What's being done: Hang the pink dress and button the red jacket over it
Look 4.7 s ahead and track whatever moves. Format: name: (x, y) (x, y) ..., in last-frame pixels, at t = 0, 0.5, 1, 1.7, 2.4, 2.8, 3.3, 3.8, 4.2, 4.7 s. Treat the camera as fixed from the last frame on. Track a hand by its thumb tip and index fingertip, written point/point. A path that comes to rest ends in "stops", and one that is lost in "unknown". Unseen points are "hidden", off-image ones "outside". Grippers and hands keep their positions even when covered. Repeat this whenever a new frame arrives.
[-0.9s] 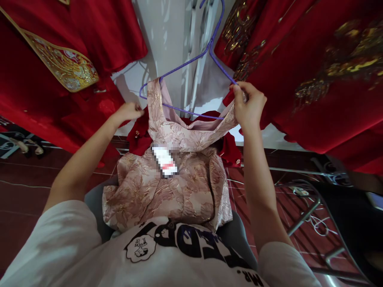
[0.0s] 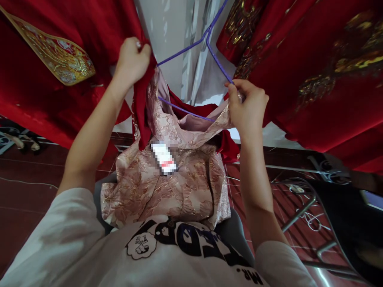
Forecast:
purple clothes hanger: (206, 40) (205, 43) (202, 42) (207, 46) stops
pink brocade dress: (177, 171) (178, 174) (178, 173) (180, 174) (177, 174) (179, 179) (180, 180) (177, 183) stops
red jacket with beaded clasps: (144, 100) (174, 96) (180, 91) (195, 91) (198, 97) (198, 95) (198, 98) (195, 102) stops
left hand: (145, 51)/(140, 57) (185, 58)/(186, 59) (176, 73)/(171, 74) (180, 82)/(180, 78) (196, 92)/(192, 87) (193, 108)/(191, 106) (184, 114)/(189, 101) (188, 110)/(185, 102) (186, 113)/(192, 111) (190, 114)/(191, 113)
right hand: (232, 86)/(224, 86) (226, 78)/(220, 92) (203, 95)/(211, 95) (259, 109)/(258, 105) (207, 109)/(202, 99) (207, 117)/(202, 104) (203, 126)/(213, 108) (193, 114)/(197, 105) (195, 108)/(195, 101) (194, 111)/(194, 102)

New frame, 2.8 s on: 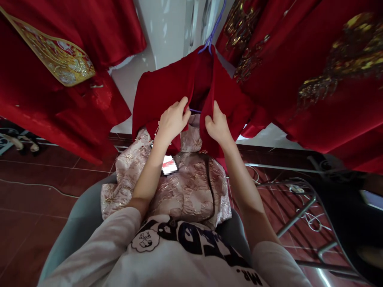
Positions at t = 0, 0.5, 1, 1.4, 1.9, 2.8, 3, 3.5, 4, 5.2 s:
red jacket with beaded clasps: (197, 96) (198, 99) (195, 103) stops
left hand: (193, 108)/(191, 106) (184, 115)/(189, 102) (187, 111)/(185, 103) (186, 114)/(192, 111) (190, 115)/(191, 114) (189, 116)/(191, 118) (189, 115)/(191, 119) (194, 117)/(191, 116) (196, 146)/(187, 143) (164, 123)/(170, 121)
right hand: (207, 117)/(202, 105) (203, 126)/(213, 108) (193, 114)/(197, 106) (195, 109)/(195, 102) (194, 111)/(194, 103) (193, 114)/(194, 106) (193, 114)/(194, 107) (194, 132)/(206, 117) (200, 138)/(204, 127) (172, 131)/(183, 122)

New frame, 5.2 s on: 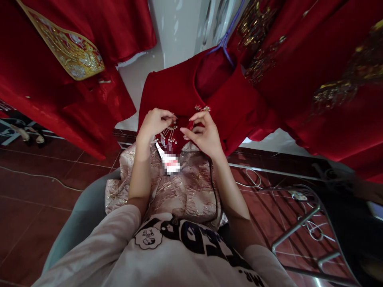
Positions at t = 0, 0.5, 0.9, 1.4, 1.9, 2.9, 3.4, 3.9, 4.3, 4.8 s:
left hand: (171, 121)/(177, 120) (170, 124)/(176, 121) (172, 126)/(176, 121) (171, 124)/(174, 121) (173, 139)/(177, 139) (171, 143)/(174, 144) (171, 141)/(174, 141) unknown
right hand: (179, 129)/(191, 121) (180, 127)/(183, 122) (180, 125)/(184, 120) (180, 123)/(182, 121) (190, 145)/(187, 142) (191, 149)/(194, 146) (182, 144)/(190, 143) (179, 141)/(184, 143) stops

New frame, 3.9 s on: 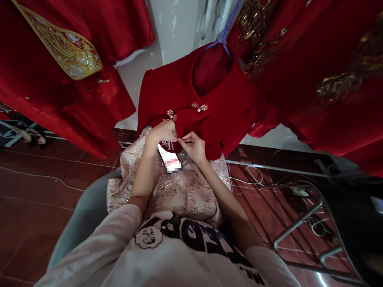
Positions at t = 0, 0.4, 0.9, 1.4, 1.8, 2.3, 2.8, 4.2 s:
right hand: (178, 139)/(183, 141) (178, 139)/(183, 141) (179, 137)/(182, 141) (187, 131)/(188, 137) (181, 140)/(183, 138) (182, 139)/(184, 137) (185, 140)/(187, 139) (197, 137)/(199, 136)

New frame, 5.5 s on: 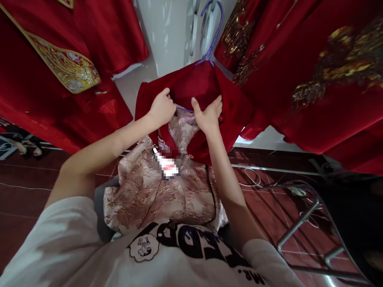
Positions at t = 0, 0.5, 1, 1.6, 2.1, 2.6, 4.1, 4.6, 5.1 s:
pink brocade dress: (177, 179) (179, 170) (180, 171) (180, 171) (181, 171) (180, 173) (181, 181) stops
red jacket with beaded clasps: (197, 92) (196, 88) (197, 88) (195, 90) (190, 102) (154, 126) stops
left hand: (187, 109)/(180, 111) (174, 75)/(157, 79) (174, 80)/(156, 83) (160, 94)/(151, 88) (152, 75)/(151, 87) unknown
right hand: (191, 98)/(208, 93) (219, 105)/(229, 98) (225, 100)/(235, 95) (223, 109)/(234, 98) (245, 105)/(241, 104) (253, 110)/(248, 103) (290, 129)/(292, 115) (291, 130)/(292, 122) (298, 130)/(292, 120)

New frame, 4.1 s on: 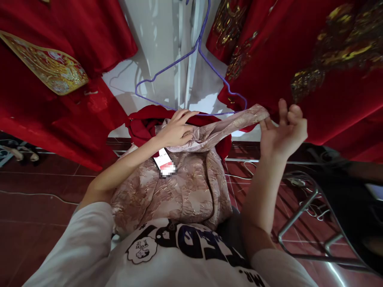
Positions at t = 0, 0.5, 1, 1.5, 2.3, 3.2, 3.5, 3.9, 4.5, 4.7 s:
pink brocade dress: (178, 179) (178, 179) (178, 179) (177, 177) (177, 176) stops
red jacket with beaded clasps: (147, 124) (147, 124) (147, 124) (147, 124) (147, 124) (147, 124) (147, 124) (147, 124) (138, 129) (134, 126)
left hand: (189, 132)/(189, 136) (187, 134)/(189, 137) (184, 133)/(187, 136) (191, 128)/(192, 137) (181, 115)/(182, 117) (135, 92)/(138, 87) (164, 73)/(166, 69) (134, 101)/(133, 100) (129, 113)/(128, 110) (131, 102)/(127, 105)
right hand: (286, 120)/(287, 105) (287, 121)/(288, 113) (295, 121)/(288, 110) (269, 96)/(265, 92) (233, 79)/(221, 77) (234, 78)/(222, 79) (231, 80)/(221, 79) (229, 82)/(220, 82) stops

